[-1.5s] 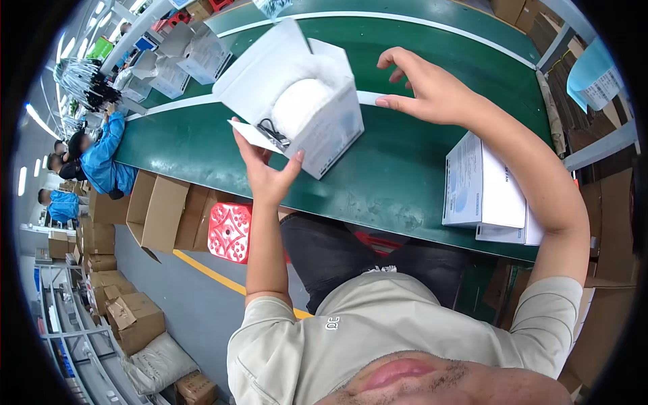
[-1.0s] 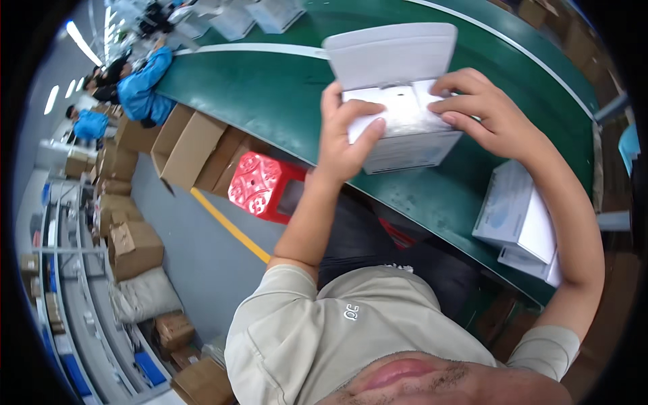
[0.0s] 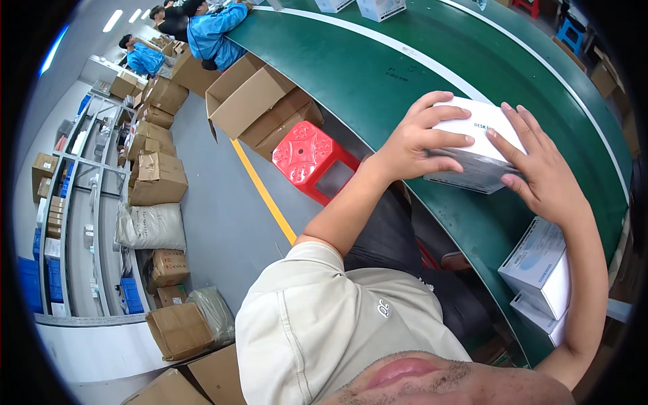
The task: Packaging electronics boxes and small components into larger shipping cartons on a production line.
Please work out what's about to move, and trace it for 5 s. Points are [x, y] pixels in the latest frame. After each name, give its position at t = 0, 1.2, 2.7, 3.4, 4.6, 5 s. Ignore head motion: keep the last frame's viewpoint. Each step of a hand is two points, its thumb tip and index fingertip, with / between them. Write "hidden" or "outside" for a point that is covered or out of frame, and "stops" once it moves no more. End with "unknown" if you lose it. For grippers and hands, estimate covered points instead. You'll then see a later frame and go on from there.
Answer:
white desk fan box: [471, 144] [538, 236] [531, 257] stops
white desk fan box: [382, 8] [382, 8] [480, 115] [474, 126] [499, 171] [525, 155]
left hand: [459, 166]/[471, 145] [509, 226]/[526, 191] [418, 138]/[416, 130] [418, 93]/[409, 58] [440, 94]/[458, 93] [452, 123]/[464, 122]
right hand: [511, 170]/[493, 131] [533, 155]/[544, 169] [512, 143]/[516, 111] [491, 113]/[502, 87] [493, 89]/[487, 80] [428, 170]/[448, 164]

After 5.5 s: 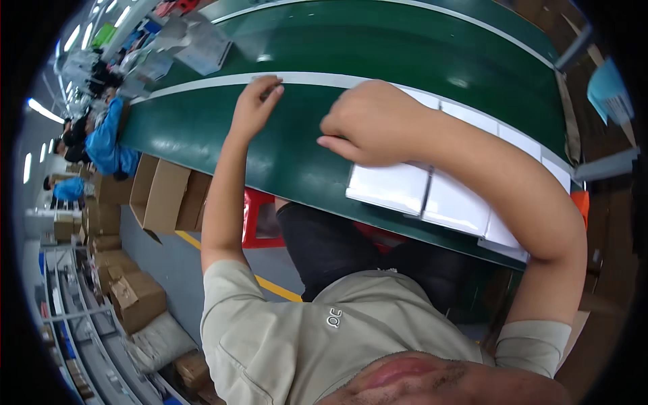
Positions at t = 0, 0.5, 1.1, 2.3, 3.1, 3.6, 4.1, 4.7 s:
white desk fan box: [459, 197] [459, 197] [459, 197] [459, 197] [459, 197] [459, 197] [459, 197] [442, 183]
white desk fan box: [202, 48] [198, 51] [208, 74] [239, 152] [231, 165] [235, 171] [308, 149] [352, 206]
white desk fan box: [506, 225] [506, 225] [506, 225] [506, 225] [506, 225] [506, 225] [506, 225] [494, 200]
white desk fan box: [555, 170] [555, 170] [555, 170] [555, 170] [555, 170] [555, 170] [555, 170] [529, 207]
left hand: [280, 90]/[279, 82] [202, 54]/[189, 49] [194, 78]/[192, 76] [251, 122]/[229, 100] [255, 144]/[253, 117] [260, 148]/[254, 120] [284, 114]/[293, 69] [251, 107]/[271, 76]
right hand: [333, 142]/[344, 137] [339, 154]/[343, 147] [331, 151]/[342, 143] [294, 88]/[309, 68] [295, 121]/[262, 101] [294, 138]/[268, 104] [365, 95]/[372, 60] [549, 167]/[527, 168]

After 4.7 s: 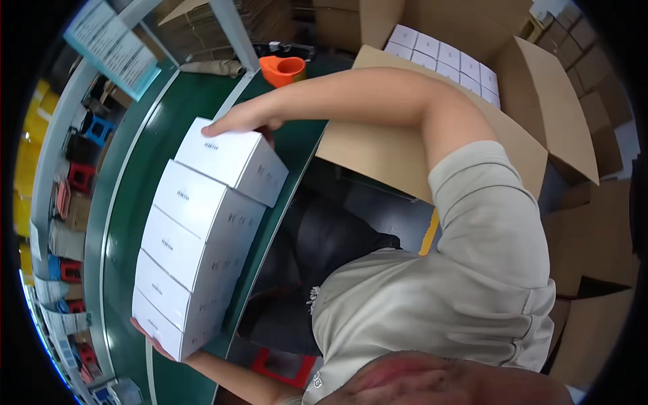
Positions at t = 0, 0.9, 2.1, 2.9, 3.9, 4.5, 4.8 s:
white desk fan box: [192, 248] [194, 256] [546, 59] [449, 46] [458, 46] [450, 50] [448, 53]
white desk fan box: [177, 289] [175, 292] [513, 7] [443, 23] [448, 25] [434, 37] [436, 38]
white desk fan box: [167, 326] [164, 315] outside [419, 11] [424, 13] [414, 26] [411, 27]
white desk fan box: [208, 206] [210, 208] [590, 88] [476, 56] [481, 57] [472, 64] [475, 62]
white desk fan box: [230, 160] [233, 158] hidden [501, 63] [503, 62] [498, 67] [498, 67]
left hand: [145, 341]/[134, 318] [158, 339]/[171, 324] outside [397, 5]/[391, 17] [440, 15]/[418, 0] [429, 29]/[412, 15] [432, 35]/[422, 22]
right hand: [202, 134]/[223, 141] [211, 136]/[245, 149] [626, 137]/[616, 132] [510, 56]/[509, 68] [493, 45]/[499, 46] [469, 45]/[476, 44] [445, 42]/[451, 39]

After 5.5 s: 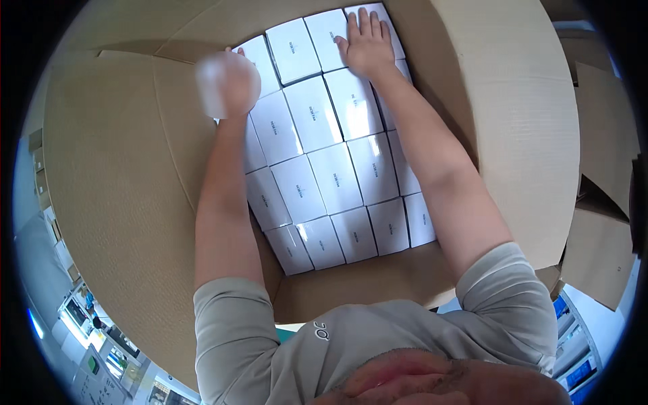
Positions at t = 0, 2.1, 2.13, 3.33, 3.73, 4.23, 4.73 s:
left hand: [258, 66]/[238, 48] [304, 356]/[293, 358] [304, 357]/[294, 358] [265, 359]/[267, 354] [265, 358]/[263, 351] stops
right hand: [340, 32]/[352, 8] [284, 355]/[283, 355] [284, 355]/[283, 355] [267, 350]/[268, 347] stops

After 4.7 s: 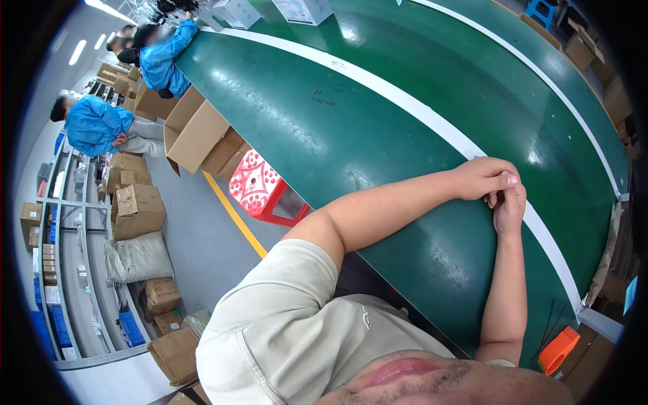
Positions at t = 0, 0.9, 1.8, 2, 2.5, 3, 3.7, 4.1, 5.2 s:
black twist ties: [551, 324] [551, 324] [555, 285] [549, 277] [537, 214] [522, 184] [511, 166] [506, 148] [522, 171]
left hand: [514, 179]/[514, 187] [508, 154]/[515, 175] [511, 160]/[512, 180] [512, 162]/[512, 181] [511, 165]/[511, 183] [514, 168]/[515, 181] [514, 168]/[517, 168] [508, 149]/[512, 156] [516, 173]/[519, 176]
right hand: [509, 174]/[493, 183] [497, 177]/[494, 182] [543, 301]/[549, 298] [544, 293]/[549, 289] [530, 211]/[537, 205] [509, 194]/[509, 186] [513, 192]/[507, 188] [513, 192]/[508, 191] [503, 193]/[501, 195]

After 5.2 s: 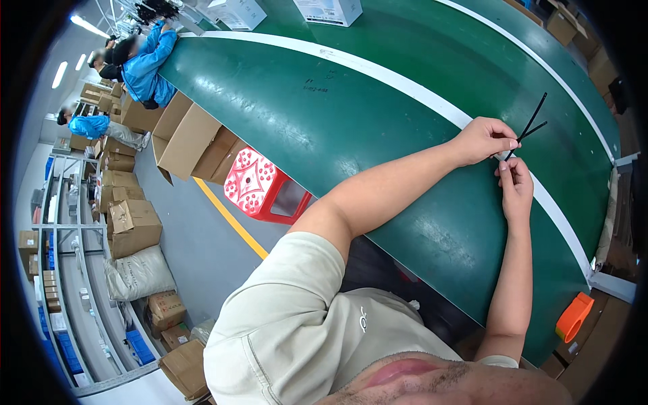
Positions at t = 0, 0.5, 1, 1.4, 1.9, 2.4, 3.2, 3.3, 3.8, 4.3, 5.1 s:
black twist ties: [519, 139] [516, 145] [510, 134] [514, 141] [523, 143] [520, 142] [527, 150] [527, 147] [514, 155] [514, 146] [521, 180]
left hand: [514, 141]/[517, 144] [514, 152]/[511, 151] [512, 141]/[509, 141] [514, 147]/[515, 147] [511, 143]/[521, 150] [515, 155]/[518, 154] [515, 159]/[514, 155] [515, 156]/[515, 153] [513, 146]/[523, 141] [507, 142]/[513, 147] [498, 115]/[517, 144]
right hand: [502, 163]/[501, 166] [512, 160]/[508, 158] [512, 160]/[510, 152] [520, 160]/[516, 159] [524, 157]/[520, 162] [519, 160]/[513, 165] [511, 163]/[503, 165] [511, 163]/[503, 163] [527, 160]/[520, 156] [507, 161]/[504, 159] [519, 162]/[521, 147]

